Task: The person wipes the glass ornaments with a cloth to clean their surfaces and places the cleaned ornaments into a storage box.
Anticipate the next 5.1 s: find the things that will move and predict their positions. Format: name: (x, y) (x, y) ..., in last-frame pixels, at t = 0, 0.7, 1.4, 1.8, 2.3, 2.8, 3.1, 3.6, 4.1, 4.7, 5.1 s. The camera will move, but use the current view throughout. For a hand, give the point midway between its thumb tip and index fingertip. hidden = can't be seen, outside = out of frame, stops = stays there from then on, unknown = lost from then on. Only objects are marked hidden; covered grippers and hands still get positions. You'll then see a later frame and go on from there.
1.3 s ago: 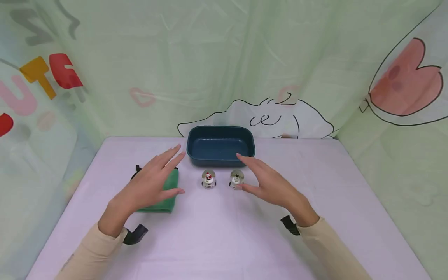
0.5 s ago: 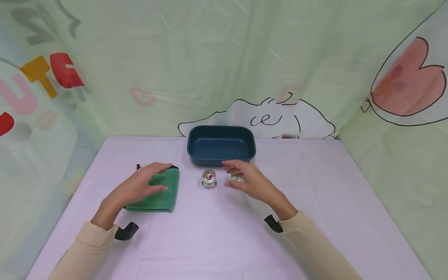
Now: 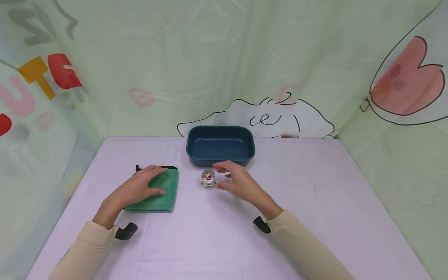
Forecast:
green cloth with black trim: (155, 191) (155, 191) (155, 191) (155, 192) (155, 189) (161, 180) (167, 175) (180, 172) (192, 168) (202, 168) (200, 168)
snow globe with red Santa figure: (209, 179) (209, 179) (208, 178) (207, 180) (209, 176) (216, 169) (218, 167) (218, 165) (214, 162) (215, 159) (213, 156)
left hand: (177, 181) (177, 185) (179, 187) (177, 190) (172, 180) (174, 169) (180, 164) (189, 161) (200, 158) (208, 156) (206, 154)
right hand: (225, 177) (217, 177) (218, 177) (215, 180) (215, 178) (221, 171) (225, 167) (225, 166) (220, 164) (221, 159) (222, 157)

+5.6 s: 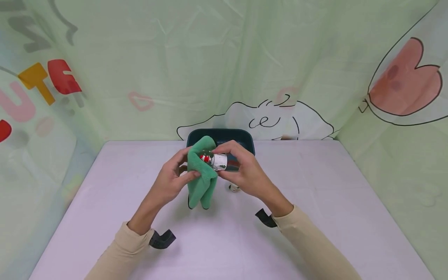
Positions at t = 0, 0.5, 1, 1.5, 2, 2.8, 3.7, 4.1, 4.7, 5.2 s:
snow globe with red Santa figure: (214, 160) (213, 160) (212, 160) (212, 159) (209, 156) (210, 159) (212, 160) (209, 155) stops
left hand: (211, 160) (210, 160) (211, 158) (210, 159) (208, 157) (209, 158) (212, 162) (207, 154) (205, 151) (208, 155)

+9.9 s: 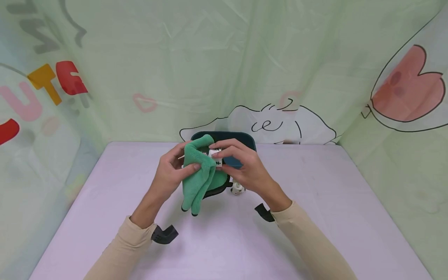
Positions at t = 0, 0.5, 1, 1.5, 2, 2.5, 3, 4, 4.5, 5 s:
left hand: (209, 154) (211, 156) (211, 157) (213, 160) (214, 162) (210, 158) (210, 155) (216, 162) (215, 163) (211, 160)

